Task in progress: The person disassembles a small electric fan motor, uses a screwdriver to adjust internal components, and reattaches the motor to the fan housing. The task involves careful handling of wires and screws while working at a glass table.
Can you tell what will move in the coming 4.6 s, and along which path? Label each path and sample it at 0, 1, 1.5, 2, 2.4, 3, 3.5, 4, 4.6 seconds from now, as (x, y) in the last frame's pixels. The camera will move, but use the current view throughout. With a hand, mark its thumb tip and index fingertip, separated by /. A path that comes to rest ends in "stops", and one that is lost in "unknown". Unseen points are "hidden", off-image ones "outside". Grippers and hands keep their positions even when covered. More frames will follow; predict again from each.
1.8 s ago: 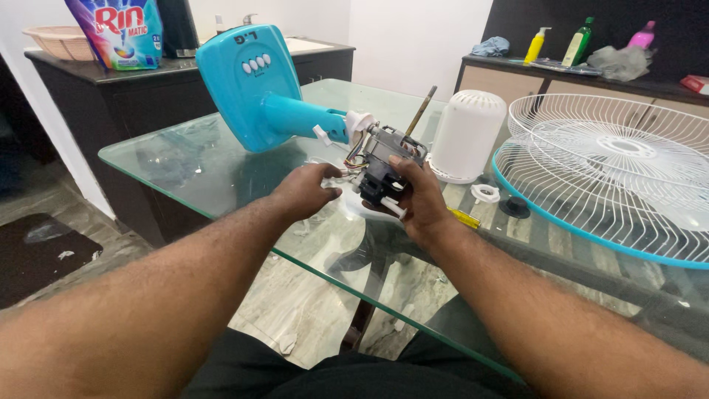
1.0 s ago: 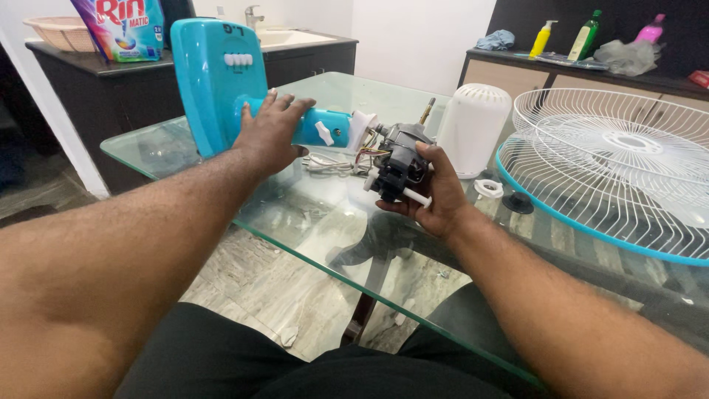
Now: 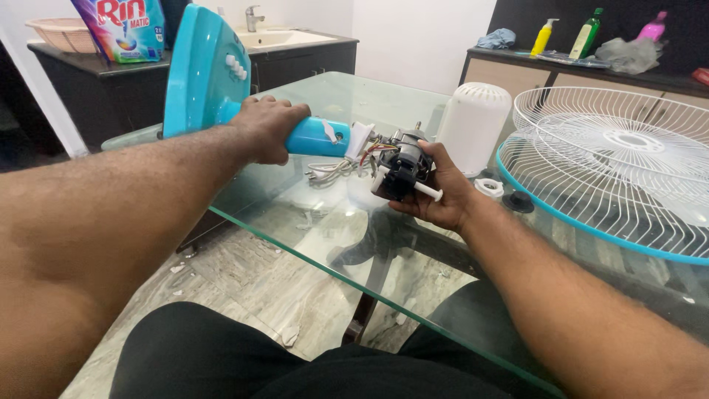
turquoise fan base and stand: (225, 102) (224, 107) (224, 109) (226, 108) (225, 111) (229, 112) (232, 113) stops
left hand: (278, 162)/(304, 121) (277, 163)/(305, 126) (332, 156)/(334, 129) (339, 155)/(337, 133) (339, 123)/(328, 137) (324, 187)/(342, 138) (328, 182)/(345, 143) (326, 182)/(341, 148) (330, 189)/(333, 142)
right hand: (421, 141)/(390, 165) (416, 137)/(388, 170) (416, 139)/(389, 170) (418, 138)/(391, 168) (417, 136)/(389, 168) (418, 137)/(397, 172) (415, 133)/(398, 176) (415, 139)/(409, 189) (422, 143)/(416, 195)

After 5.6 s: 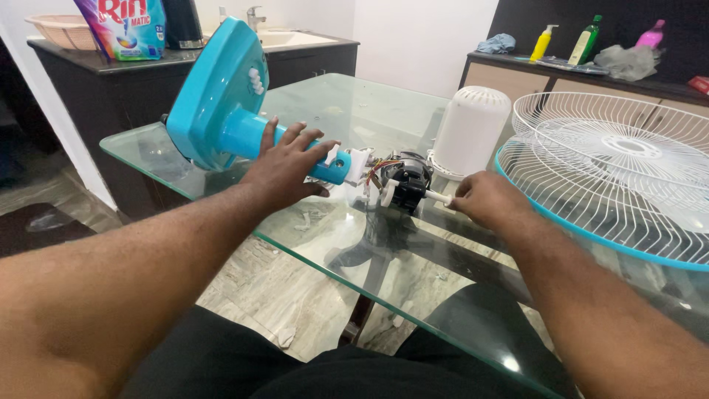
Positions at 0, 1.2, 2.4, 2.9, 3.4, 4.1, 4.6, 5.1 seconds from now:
yellow screwdriver: hidden (398, 147) (373, 146) (365, 139) (360, 140) stops
left hand: (322, 196)/(334, 144) (331, 174)/(342, 180) (332, 167)/(345, 171) (332, 161)/(346, 171) stops
right hand: (448, 205)/(459, 203) (386, 151)/(392, 141) (369, 139)/(376, 140) (354, 135)/(375, 142) (355, 147)/(364, 140) (352, 148)/(351, 143) (348, 142)/(356, 130) (354, 145)/(362, 126)

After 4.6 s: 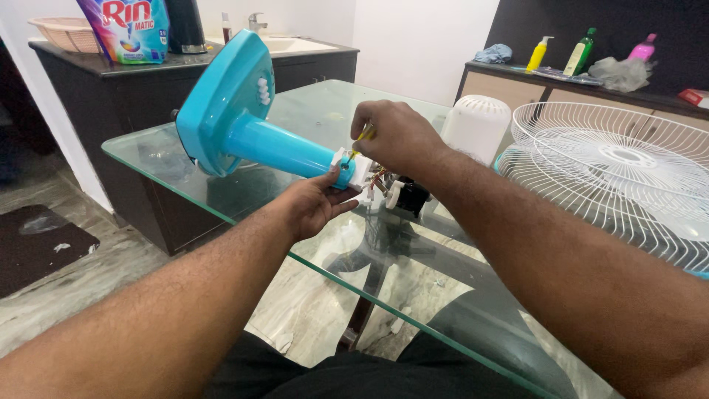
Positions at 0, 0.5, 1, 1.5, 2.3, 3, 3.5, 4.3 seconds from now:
right hand: (349, 147)/(357, 135) (355, 150)/(363, 131) (355, 143)/(372, 135) (351, 150)/(373, 135) (355, 138)/(373, 134) (351, 146)/(369, 128) (351, 144)/(369, 129) (364, 144)/(367, 128)

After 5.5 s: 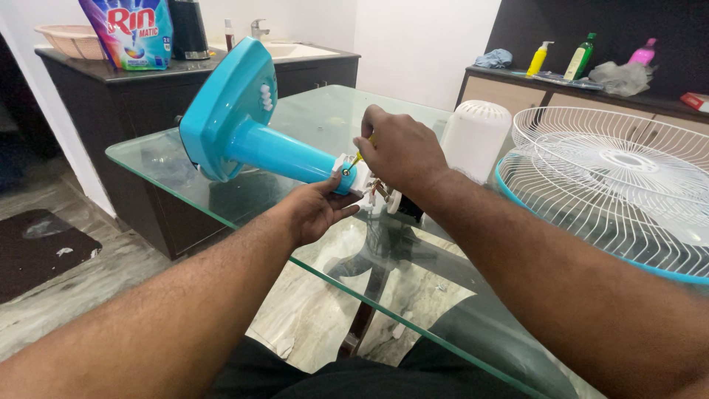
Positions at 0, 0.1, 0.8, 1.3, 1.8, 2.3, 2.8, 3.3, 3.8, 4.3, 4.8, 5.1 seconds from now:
right hand: (360, 144)/(371, 136) (363, 150)/(370, 134) (360, 145)/(373, 140) (362, 146)/(372, 139) (361, 149)/(370, 140) (362, 150)/(366, 143) (367, 154)/(372, 140) (362, 159)/(365, 142) (360, 152)/(370, 137) (359, 147)/(376, 144) (355, 135)/(374, 136) (350, 141)/(366, 120)

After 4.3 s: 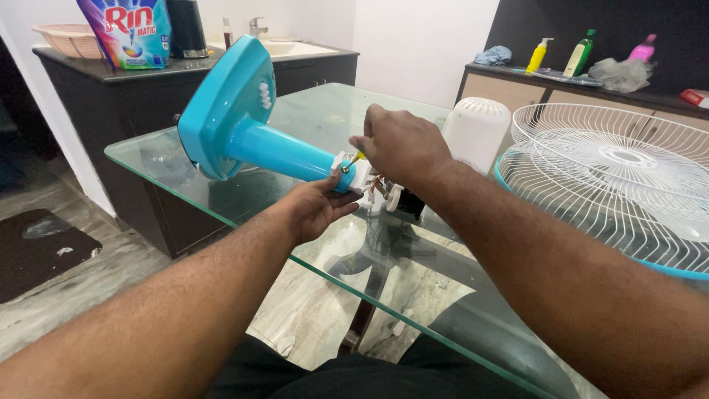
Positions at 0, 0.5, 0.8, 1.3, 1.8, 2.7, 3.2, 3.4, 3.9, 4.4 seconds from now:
right hand: (358, 145)/(375, 141) (354, 133)/(373, 134) (349, 138)/(364, 118) (354, 131)/(372, 117) (354, 133)/(370, 131) (359, 145)/(378, 146) (369, 157)/(384, 150) (370, 153)/(384, 147) (363, 159)/(366, 151) (368, 157)/(379, 152)

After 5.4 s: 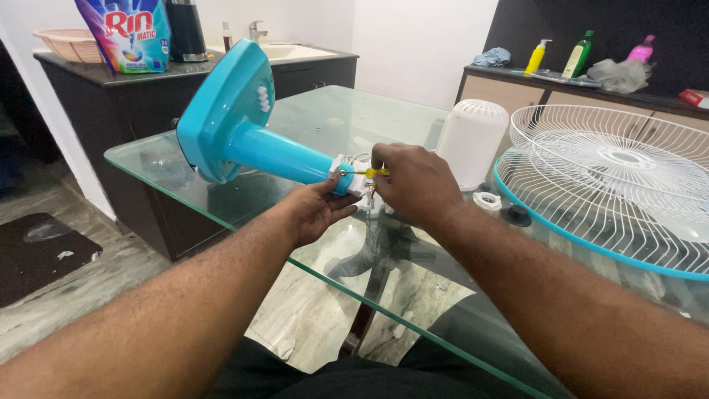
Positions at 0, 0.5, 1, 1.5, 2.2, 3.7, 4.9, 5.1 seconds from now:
yellow screwdriver: (373, 173) (376, 170) (370, 183) (359, 196) (378, 165) (362, 151) stops
right hand: (375, 179)/(380, 169) (380, 180)/(382, 166) (366, 190)/(374, 178) (360, 207)/(371, 189) (363, 166)/(366, 162) (351, 163)/(365, 144) (353, 150)/(365, 143) (363, 153)/(365, 141)

